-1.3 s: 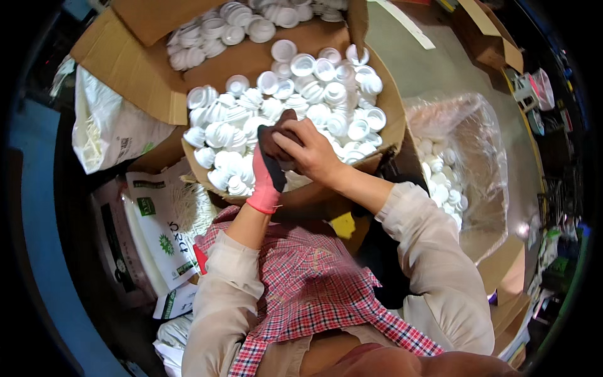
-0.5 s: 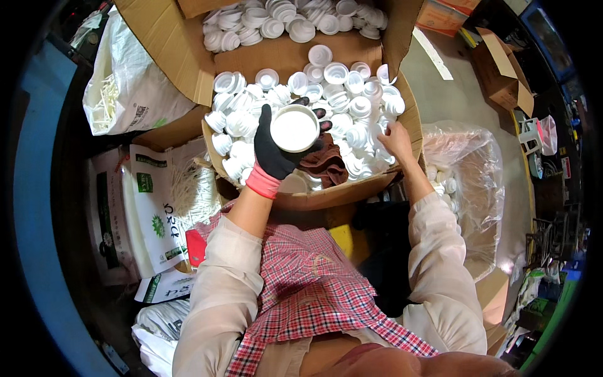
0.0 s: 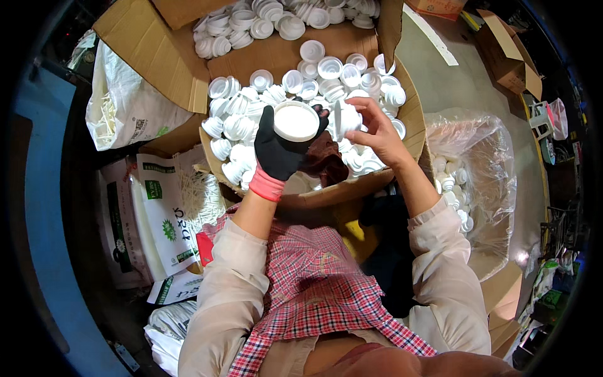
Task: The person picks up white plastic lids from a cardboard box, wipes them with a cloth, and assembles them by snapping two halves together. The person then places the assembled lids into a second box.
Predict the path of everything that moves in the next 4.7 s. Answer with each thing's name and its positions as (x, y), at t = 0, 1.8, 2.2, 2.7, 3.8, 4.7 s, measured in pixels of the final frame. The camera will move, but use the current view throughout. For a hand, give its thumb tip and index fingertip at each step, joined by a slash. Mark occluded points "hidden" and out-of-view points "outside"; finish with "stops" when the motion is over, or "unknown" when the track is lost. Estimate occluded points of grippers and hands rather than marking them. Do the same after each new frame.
brown cloth: (324, 160) (324, 160) (324, 160) (324, 160) (225, 132) (232, 132)
shallow white plastic lid half: (296, 122) (310, 139) (326, 138) (453, 169) hidden hidden
stepped white plastic lid half: (346, 119) (319, 141) (328, 137) (455, 169) hidden hidden
left hand: (265, 108)/(303, 100) (319, 150)/(316, 114) (321, 146)/(319, 124) (310, 169)/(312, 136) (264, 135)/(249, 114) (284, 130)/(297, 108)
right hand: (347, 138)/(347, 105) (324, 159)/(323, 116) (331, 154)/(333, 122) (449, 169)/(458, 167) (296, 167)/(294, 142) (340, 123)/(347, 119)

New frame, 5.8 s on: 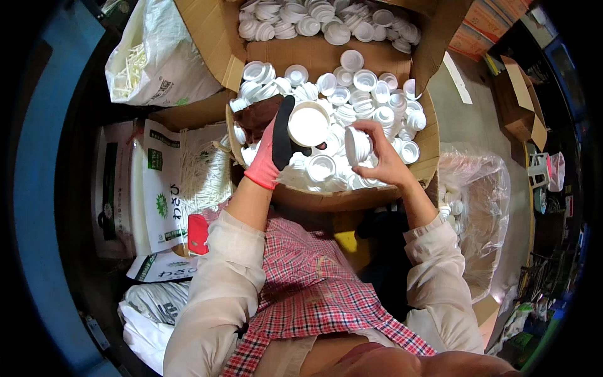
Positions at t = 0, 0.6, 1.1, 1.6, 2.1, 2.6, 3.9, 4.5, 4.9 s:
shallow white plastic lid half: (308, 124) (326, 123) (320, 135) (331, 143) (334, 143) (334, 138) stops
stepped white plastic lid half: (357, 146) (337, 169) (362, 140) (345, 145) (342, 145) (342, 139) (348, 142) stops
left hand: (309, 116)/(315, 112) (326, 118)/(332, 98) (330, 120)/(344, 112) (348, 144)/(350, 123) (326, 123)/(351, 123) (357, 154)/(358, 127) (340, 148)/(339, 135) (337, 127)/(345, 137) (336, 133)/(338, 133)
right hand: (356, 167)/(356, 126) (345, 195)/(329, 151) (359, 161)/(361, 123) (351, 167)/(353, 132) (356, 166)/(346, 136) (353, 170)/(351, 129) (366, 137)/(360, 129) (370, 137)/(361, 140) (366, 160)/(373, 119)

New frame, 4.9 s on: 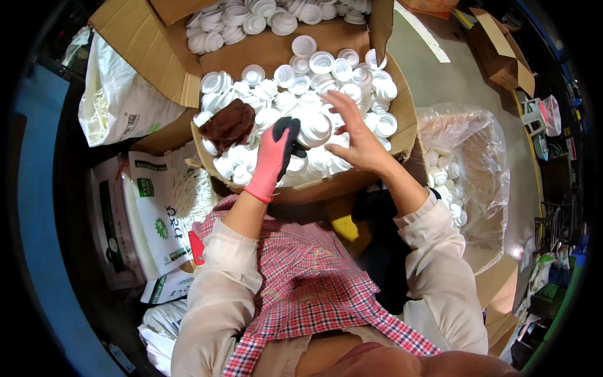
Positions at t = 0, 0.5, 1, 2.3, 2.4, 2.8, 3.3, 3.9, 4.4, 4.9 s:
shallow white plastic lid half: (311, 128) (317, 133) (330, 119) hidden hidden hidden (213, 141) (174, 172) (285, 124) (254, 114)
stepped white plastic lid half: (315, 128) (324, 132) (332, 123) (294, 163) stops
left hand: (292, 125)/(297, 124) (299, 141)/(296, 123) (305, 146)/(313, 124) (152, 152)/(153, 150) (160, 169)/(157, 169) (219, 171)/(212, 165) (227, 151)/(220, 145) (173, 173)/(167, 154) (280, 122)/(276, 104) (260, 112)/(266, 92)
right hand: (328, 145)/(324, 102) (326, 149)/(325, 115) (329, 150)/(341, 99) (390, 155)/(388, 145) (342, 169)/(337, 156) (317, 180)/(316, 176) (321, 187)/(317, 183) (307, 182)/(312, 182) (300, 130)/(299, 120) (306, 157)/(316, 152)

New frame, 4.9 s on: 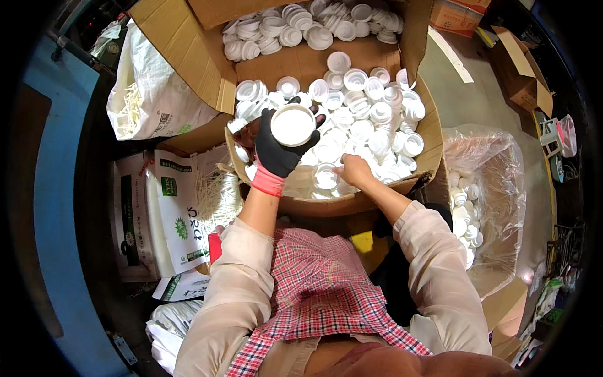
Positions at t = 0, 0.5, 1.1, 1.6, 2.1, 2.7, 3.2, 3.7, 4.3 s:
shallow white plastic lid half: (293, 125) (303, 139) (310, 133) (308, 133) (322, 144) (328, 118) (337, 119) (346, 127) (306, 133)
stepped white plastic lid half: (326, 176) (341, 149) (367, 139) (369, 143) (348, 167) (357, 157) (357, 157) (370, 154) (380, 138)
left hand: (301, 124)/(305, 105) (314, 141)/(307, 117) (332, 147)/(323, 116) (279, 110)/(321, 111) (303, 118)/(325, 134) (302, 127)/(323, 105) (328, 139)/(323, 112) (322, 138)/(323, 100) (288, 115)/(320, 106)
right hand: (335, 171)/(345, 167) (347, 153)/(354, 139) (379, 145)/(372, 119) (376, 163)/(373, 129) (363, 183)/(342, 163) (365, 175)/(354, 137) (363, 172)/(352, 142) (395, 151)/(359, 133) (399, 154)/(387, 115)

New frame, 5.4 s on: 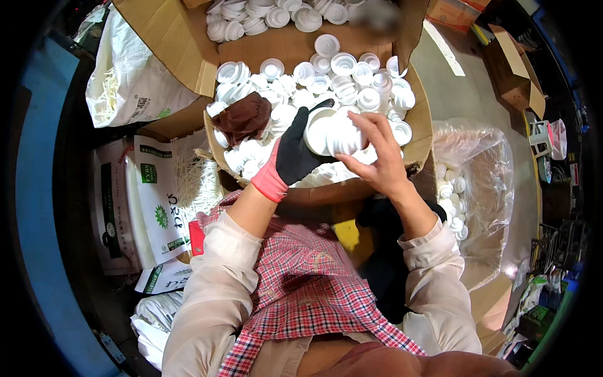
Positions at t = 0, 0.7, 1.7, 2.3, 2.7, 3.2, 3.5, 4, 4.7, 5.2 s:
brown cloth: (243, 118) (243, 118) (243, 118) (243, 118) (243, 118) (243, 118) (243, 118) (243, 118) (249, 122) (254, 125)
shallow white plastic lid half: (322, 131) (328, 135) (333, 130) (329, 124) (460, 210) (431, 229) hidden hidden hidden hidden
stepped white plastic lid half: (347, 133) (336, 136) (336, 128) (331, 124) (461, 210) (431, 229) hidden hidden hidden hidden
shallow white plastic lid half: hidden hidden hidden hidden hidden hidden hidden hidden (241, 108) (212, 106)
left hand: (322, 129)/(328, 109) (336, 141)/(334, 114) (339, 152)/(321, 116) (324, 149)/(312, 114) (319, 142)/(321, 132) (321, 142)/(321, 136) (316, 136)/(316, 129) (251, 94)/(255, 90) (241, 109)/(236, 87) (176, 108)/(207, 84)
right hand: (342, 158)/(350, 116) (337, 160)/(337, 121) (350, 140)/(348, 117) (341, 141)/(346, 116) (458, 210)/(465, 210) (428, 229)/(436, 232) (436, 225)/(442, 227) (332, 156)/(328, 141) (276, 123)/(270, 112) (260, 115)/(260, 103)

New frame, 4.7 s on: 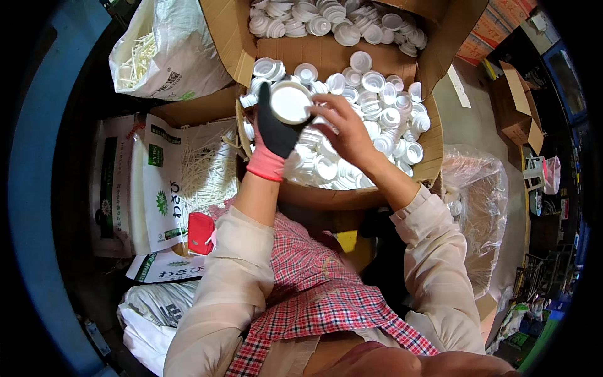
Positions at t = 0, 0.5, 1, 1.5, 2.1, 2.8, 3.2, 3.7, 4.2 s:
brown cloth: (284, 121) (284, 124) (342, 148) (371, 139) (390, 143) (411, 147) stops
shallow white plastic lid half: (290, 103) (255, 95) (341, 116) (361, 136) (312, 99) (310, 109) (339, 122) (347, 113) (351, 129)
stepped white plastic lid half: hidden hidden hidden hidden hidden (346, 122) (371, 124) (397, 125) (383, 135)
left hand: (291, 104)/(288, 82) (219, 89)/(252, 74) (313, 104)/(338, 106) (365, 134)/(372, 129) (292, 93)/(308, 80) (314, 100)/(318, 90) (341, 120)/(340, 103) (312, 98)/(349, 96) (321, 100)/(361, 105)
right hand: (319, 124)/(317, 113) (291, 115)/(293, 105) (341, 149)/(341, 135) (373, 148)/(374, 131) (405, 131)/(406, 120) (357, 134)/(353, 115) (378, 133)/(371, 110) (419, 136)/(398, 109) (396, 132)/(378, 122)

